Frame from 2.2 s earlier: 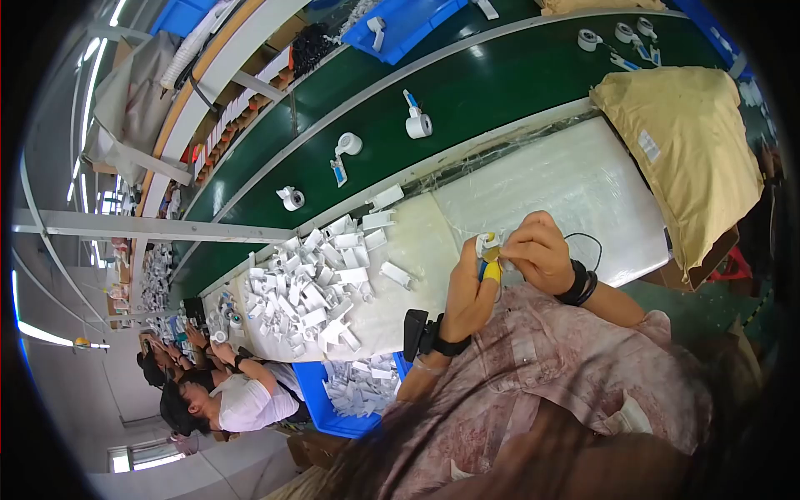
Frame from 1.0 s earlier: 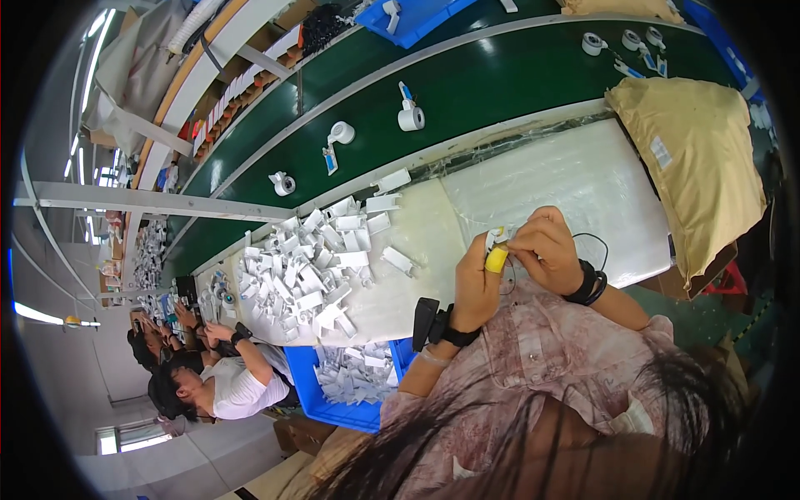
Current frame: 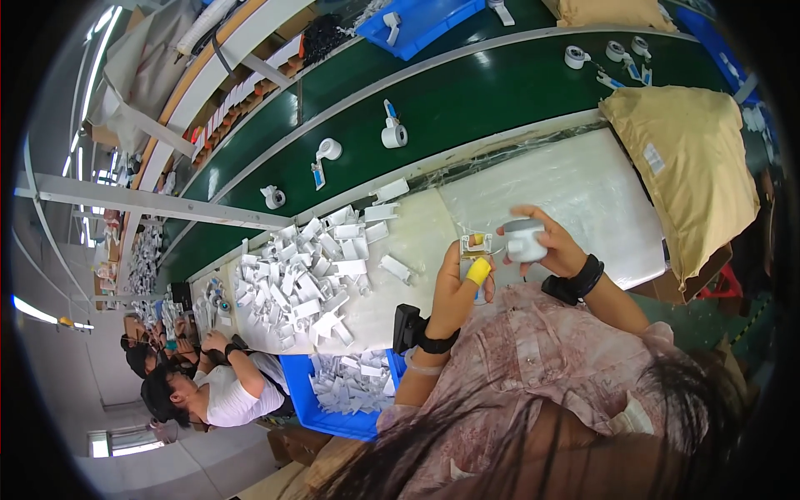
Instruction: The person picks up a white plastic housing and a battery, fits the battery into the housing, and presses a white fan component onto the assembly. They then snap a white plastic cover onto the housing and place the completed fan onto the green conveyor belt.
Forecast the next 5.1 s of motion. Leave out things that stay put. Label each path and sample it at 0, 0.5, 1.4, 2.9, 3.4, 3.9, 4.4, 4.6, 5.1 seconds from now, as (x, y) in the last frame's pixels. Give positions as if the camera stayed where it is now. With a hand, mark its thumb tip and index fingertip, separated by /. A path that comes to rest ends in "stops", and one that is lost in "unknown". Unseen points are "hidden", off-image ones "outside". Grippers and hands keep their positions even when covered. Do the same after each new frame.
white handheld fan assembly with blue battery: (500, 241) (506, 232) (481, 238) (369, 291) (366, 324) (378, 296) (391, 268) (394, 268) (398, 264)
white plastic handle cover: (396, 269) (396, 269) (396, 269) (396, 269) (416, 262) (439, 253) (427, 264) stops
left hand: (479, 263)/(479, 238) (492, 270)/(497, 248) (468, 222)/(482, 212) (348, 295)/(359, 275) (347, 329)/(352, 312) (357, 297)/(361, 284) (375, 266)/(374, 258) (380, 264)/(379, 259) (393, 263)/(387, 252)
right hand: (541, 234)/(511, 209) (536, 239)/(504, 187) (475, 211)/(476, 201) (451, 266)/(444, 256) (413, 267)/(404, 270) (443, 263)/(447, 260) (432, 278)/(430, 249) (433, 286)/(431, 250) (436, 292)/(428, 252)

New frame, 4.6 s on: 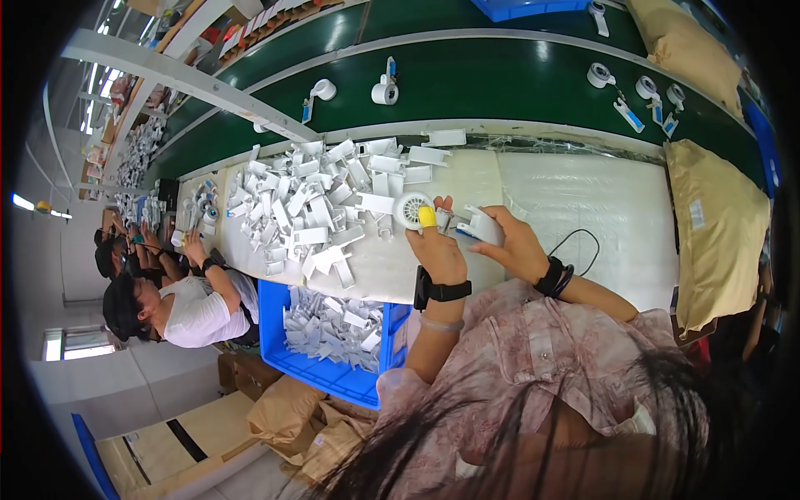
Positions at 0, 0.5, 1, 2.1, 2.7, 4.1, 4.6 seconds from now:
white handheld fan assembly with blue battery: (435, 217) (446, 214) (466, 206) (480, 205) stops
white plastic handle cover: (484, 226) (481, 229) (492, 232) (509, 237) (509, 242) (512, 232) (513, 234)
left hand: (423, 209)/(419, 204) (442, 213)/(433, 198) (477, 225)/(449, 195) (489, 220)/(460, 192) (486, 218)/(466, 186) stops
right hand: (475, 249)/(482, 211) (474, 257)/(478, 213) (476, 258)/(485, 209) (496, 248)/(491, 244) (493, 252)/(490, 244) (505, 247)/(512, 212) (512, 242)/(501, 244)

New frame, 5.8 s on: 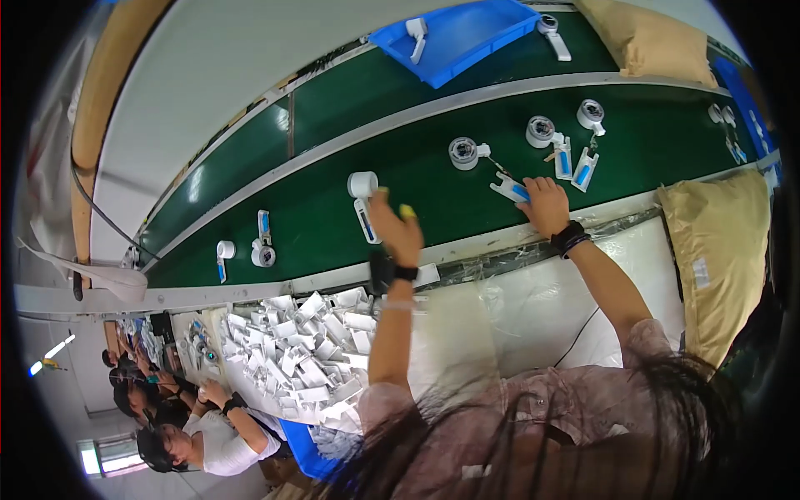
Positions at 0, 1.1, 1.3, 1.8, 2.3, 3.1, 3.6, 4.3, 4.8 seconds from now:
white handheld fan assembly with blue battery: (509, 187) (526, 434) (545, 442) (565, 471) (573, 468) (578, 463) (574, 449) (561, 433) (461, 319)
left hand: (402, 211)/(381, 193) (505, 358)/(510, 347) (512, 369)/(518, 353) (520, 404)/(536, 374) (537, 406)/(543, 384) (547, 417)/(551, 390) (546, 407)/(546, 388) (532, 402)/(541, 388) (441, 294)/(447, 289)
right hand: (522, 205)/(526, 179) (538, 373)/(536, 375) (550, 364)/(547, 357) (558, 395)/(558, 392) (557, 405)/(562, 405) (559, 405)/(564, 407) (560, 406)/(565, 408) (552, 406)/(557, 402) (549, 355)/(548, 340)

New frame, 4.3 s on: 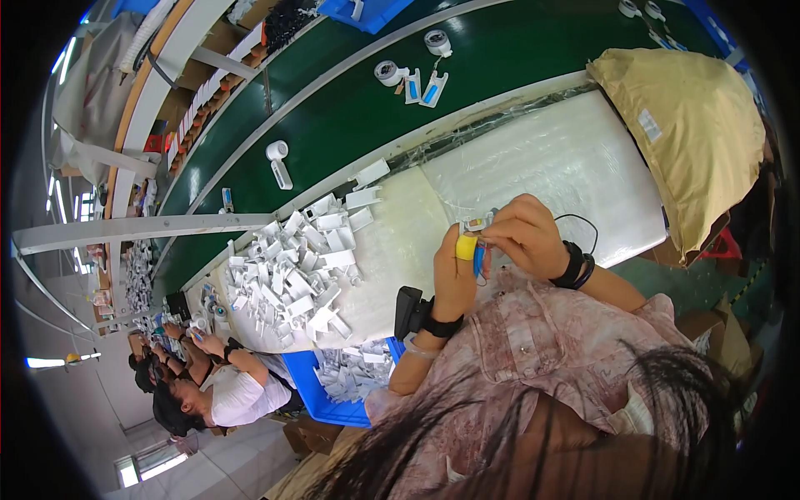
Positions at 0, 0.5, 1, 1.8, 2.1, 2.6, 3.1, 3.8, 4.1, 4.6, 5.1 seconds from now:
white handheld fan assembly with blue battery: (478, 232) (390, 171) (352, 129) (421, 164) (421, 166) (421, 168) (421, 168) (297, 161) (283, 172) stops
white handheld fan assembly with blue battery: (406, 79) (406, 79) (406, 79) (406, 79) (406, 79) (406, 79) (406, 79) (406, 79) (406, 79) (309, 104) (407, 150)
left hand: (468, 237)/(481, 230) (383, 166)/(391, 166) (356, 142)/(365, 146) (417, 197)/(417, 194) (420, 199)/(420, 196) (422, 200)/(423, 198) (421, 198)/(423, 198) (300, 168)/(298, 172) (355, 139)/(344, 143) (349, 128)/(337, 122) (416, 186)/(421, 156)
right hand: (492, 241)/(490, 230) (496, 212)/(490, 196) (461, 169)/(458, 163) (450, 197)/(443, 147) (448, 197)/(442, 150) (448, 198)/(441, 151) (448, 199)/(442, 153) (467, 186)/(465, 187) (470, 187)/(470, 192) (458, 193)/(459, 195) (457, 154)/(449, 128)

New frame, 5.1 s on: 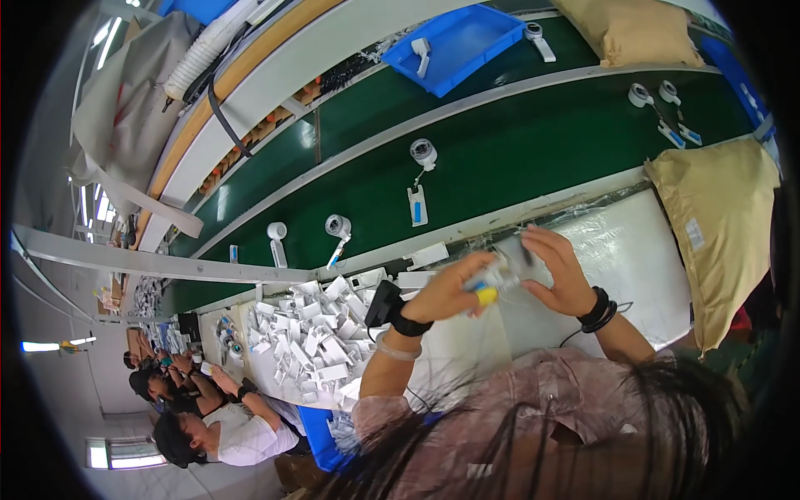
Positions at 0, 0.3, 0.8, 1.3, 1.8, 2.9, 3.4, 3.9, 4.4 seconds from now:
white handheld fan assembly with blue battery: (500, 271) (539, 336) (578, 356) (589, 348) (610, 351) (610, 341) (600, 334) (585, 330) (564, 323)
left hand: (487, 290)/(494, 259) (490, 335)/(503, 315) (511, 316)/(507, 296) (520, 311)/(519, 288) (534, 330)/(542, 300) (544, 328)/(549, 305) (545, 323)/(546, 306) (542, 318)/(545, 308) (528, 312)/(536, 307)
right hand: (533, 266)/(531, 240) (538, 320)/(534, 309) (538, 320)/(539, 314) (552, 309)/(553, 304) (560, 318)/(562, 314) (561, 317)/(562, 314) (558, 318)/(559, 313) (556, 320)/(559, 316) (544, 317)/(546, 310)

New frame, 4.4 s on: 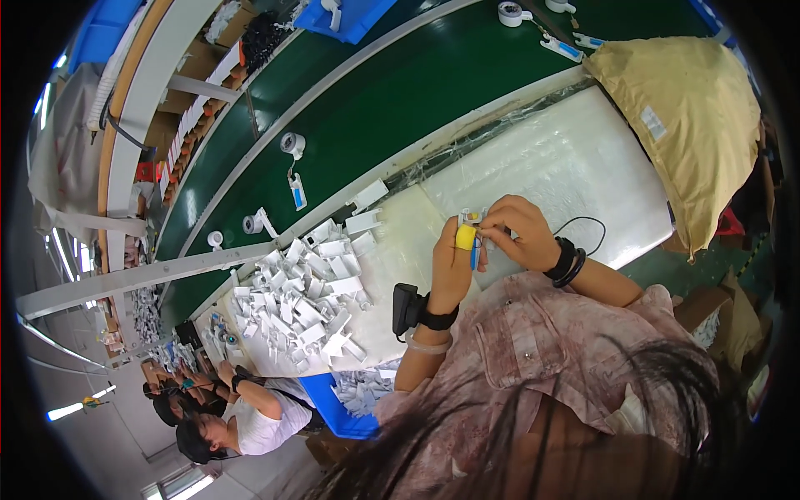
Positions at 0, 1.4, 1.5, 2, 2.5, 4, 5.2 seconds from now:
white handheld fan assembly with blue battery: (474, 229) (308, 151) stops
white handheld fan assembly with blue battery: (296, 189) (284, 196) (285, 179) (413, 237) (478, 232) (507, 238) (511, 233)
left hand: (469, 230)/(479, 224) (296, 202)/(284, 202) (299, 180)/(293, 181) (412, 249)/(423, 240) (457, 234)/(455, 199) (494, 253)/(497, 220) (499, 244)/(499, 222)
right hand: (489, 233)/(487, 225) (471, 228)/(468, 225) (477, 228)/(474, 224) (463, 230)/(455, 211) (508, 244)/(502, 242) (512, 241)/(513, 236) (514, 240)/(515, 235)

